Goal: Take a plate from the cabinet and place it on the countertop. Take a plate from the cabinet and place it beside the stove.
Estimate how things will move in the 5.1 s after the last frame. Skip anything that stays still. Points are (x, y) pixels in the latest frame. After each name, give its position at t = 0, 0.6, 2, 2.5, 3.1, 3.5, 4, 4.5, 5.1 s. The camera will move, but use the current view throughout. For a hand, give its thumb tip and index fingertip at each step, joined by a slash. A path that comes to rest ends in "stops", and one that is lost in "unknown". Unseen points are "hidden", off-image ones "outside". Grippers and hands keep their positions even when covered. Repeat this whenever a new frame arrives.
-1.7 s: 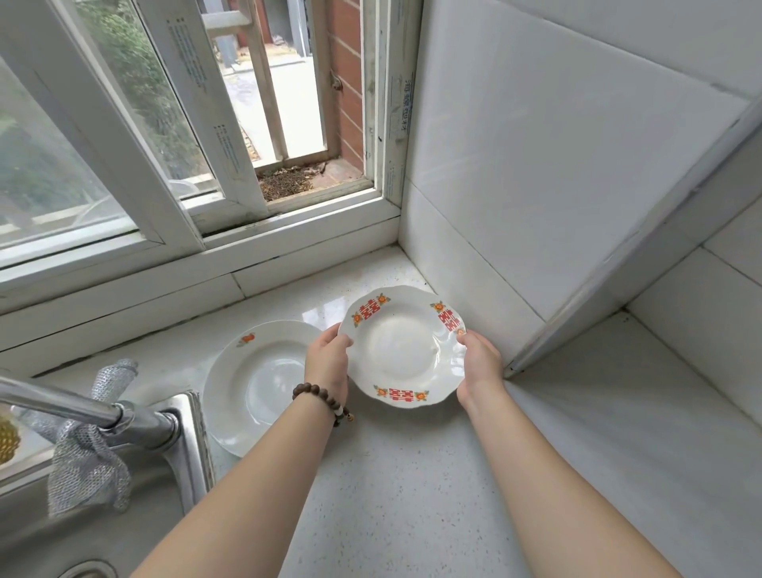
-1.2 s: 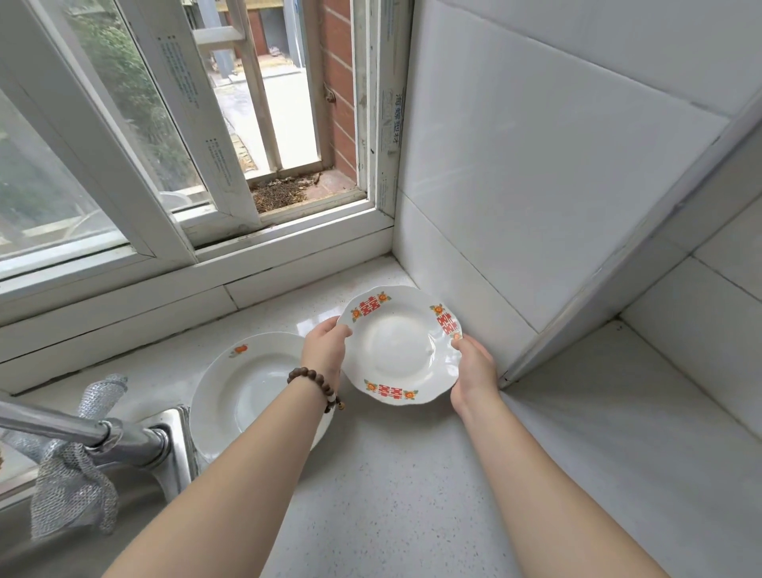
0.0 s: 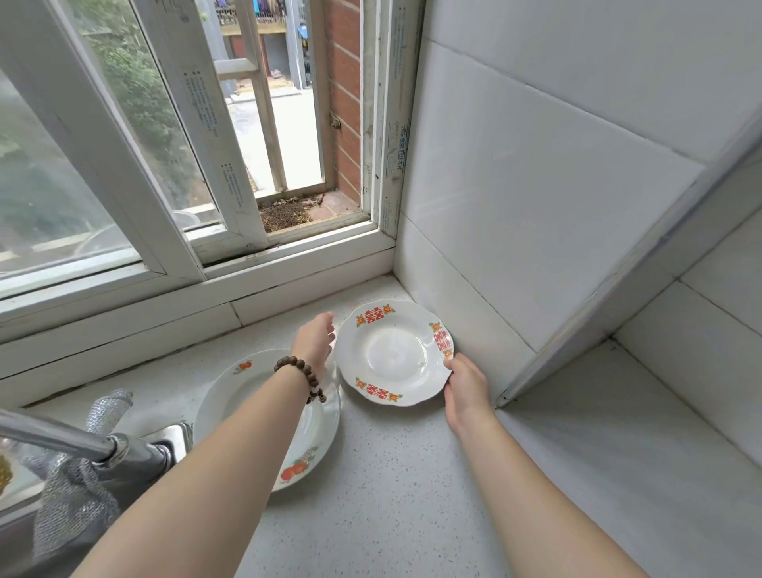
white plate with red and orange pattern: (394, 352) (392, 378) hidden hidden hidden hidden hidden hidden hidden
left hand: (329, 316)/(335, 322) (244, 430)/(266, 424) unknown
right hand: (441, 366)/(436, 356) (431, 435)/(422, 422) unknown

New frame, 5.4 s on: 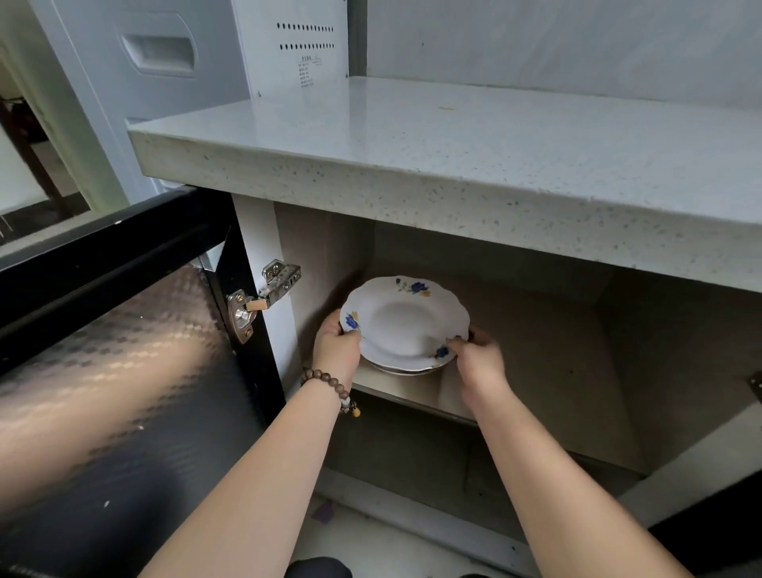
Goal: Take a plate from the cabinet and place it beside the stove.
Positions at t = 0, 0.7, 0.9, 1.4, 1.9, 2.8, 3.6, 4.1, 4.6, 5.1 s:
scalloped white plate with blue flowers: (405, 322) (374, 370) (309, 430) hidden hidden hidden hidden hidden hidden hidden
left hand: (359, 334)/(362, 309) (277, 441)/(290, 379) (148, 553)/(196, 445) unknown
right hand: (447, 339)/(456, 321) (479, 442)/(472, 389) (517, 534)/(486, 455) unknown

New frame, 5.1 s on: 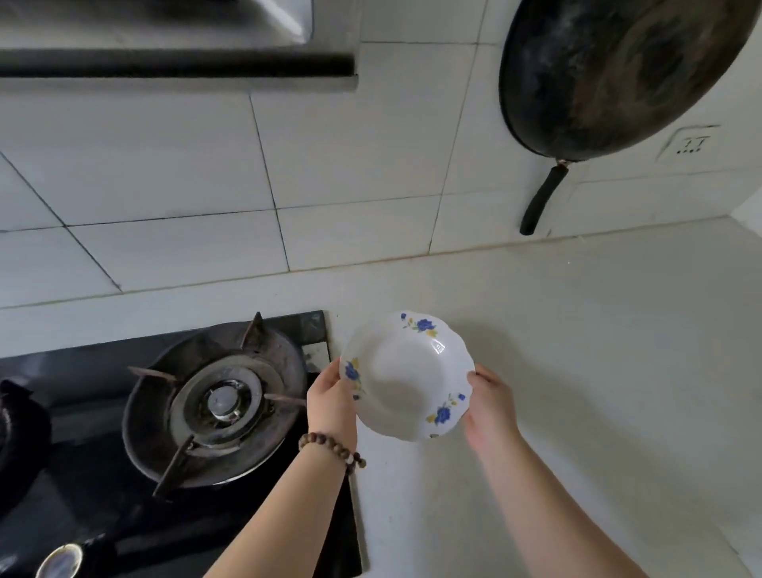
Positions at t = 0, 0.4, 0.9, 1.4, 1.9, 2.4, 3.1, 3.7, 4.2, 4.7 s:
scalloped white plate with blue flowers: (407, 375) (403, 326) (401, 318) (403, 317) (403, 317) (403, 317) hidden hidden hidden hidden
left hand: (359, 377)/(368, 354) (361, 330)/(360, 313) (357, 325)/(367, 305) (337, 316)/(331, 309) (233, 395)/(250, 377) outside unknown
right hand: (465, 389)/(456, 375) (446, 325)/(441, 317) (442, 312)/(433, 307) (453, 292)/(448, 289) (376, 324)/(361, 335) (105, 541)/(77, 577) unknown

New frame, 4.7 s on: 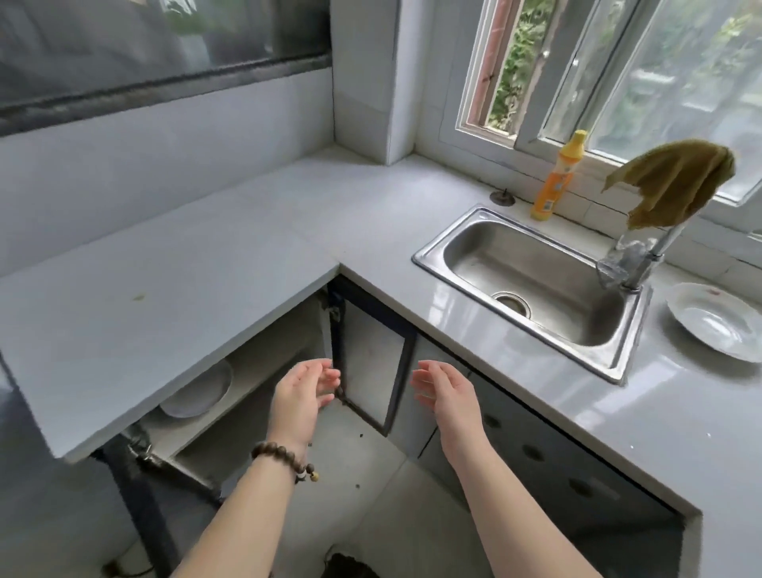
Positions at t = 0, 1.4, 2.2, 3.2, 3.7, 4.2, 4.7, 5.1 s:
round white plate with pink flowers: (196, 390) (196, 390) (196, 390) (200, 384) (220, 393) (255, 414) (261, 407) (222, 412)
left hand: (313, 364)/(332, 365) (205, 363)/(211, 354) (216, 424)/(220, 415) (179, 409)/(174, 402) (207, 419)/(194, 411) (243, 449)/(228, 435) (245, 462)/(215, 446) (204, 483)/(167, 467)
right hand: (429, 366)/(414, 364) (259, 298)/(252, 307) (249, 384)/(242, 389) (224, 365)/(216, 362) (242, 375)/(234, 365) (277, 393)/(271, 383) (286, 379)/(280, 369) (253, 370)/(237, 361)

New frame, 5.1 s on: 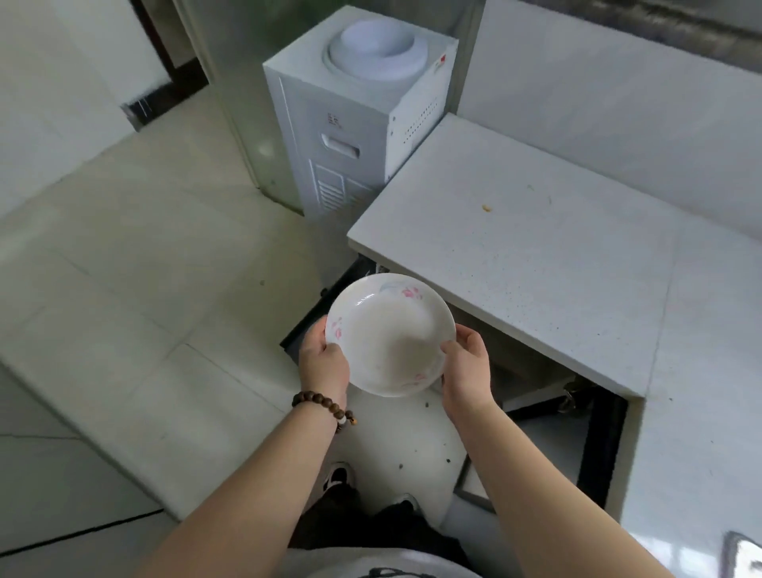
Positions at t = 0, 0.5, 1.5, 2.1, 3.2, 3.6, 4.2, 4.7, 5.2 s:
round white plate with pink flowers: (391, 335) (248, 338) outside outside outside outside outside outside outside
left hand: (332, 346)/(341, 312) (206, 377)/(198, 341) outside outside outside outside outside outside outside
right hand: (440, 345)/(445, 325) (312, 324)/(295, 293) (4, 306)/outside outside outside outside outside outside outside

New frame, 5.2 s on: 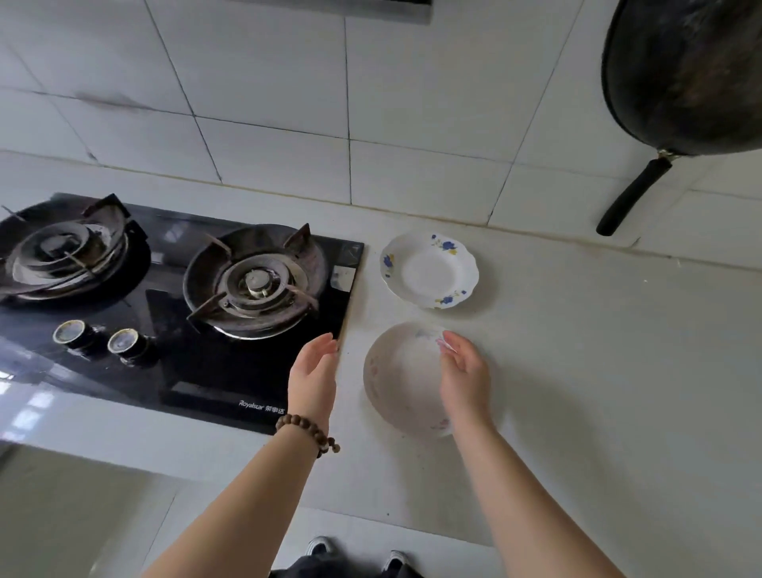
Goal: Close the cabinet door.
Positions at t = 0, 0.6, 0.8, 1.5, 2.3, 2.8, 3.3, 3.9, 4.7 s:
left hand: (334, 355)/(334, 332) (63, 514)/(65, 497) outside outside outside outside outside unknown
right hand: (445, 357)/(441, 333) (217, 404)/(201, 398) (115, 471)/(92, 472) outside outside outside outside unknown

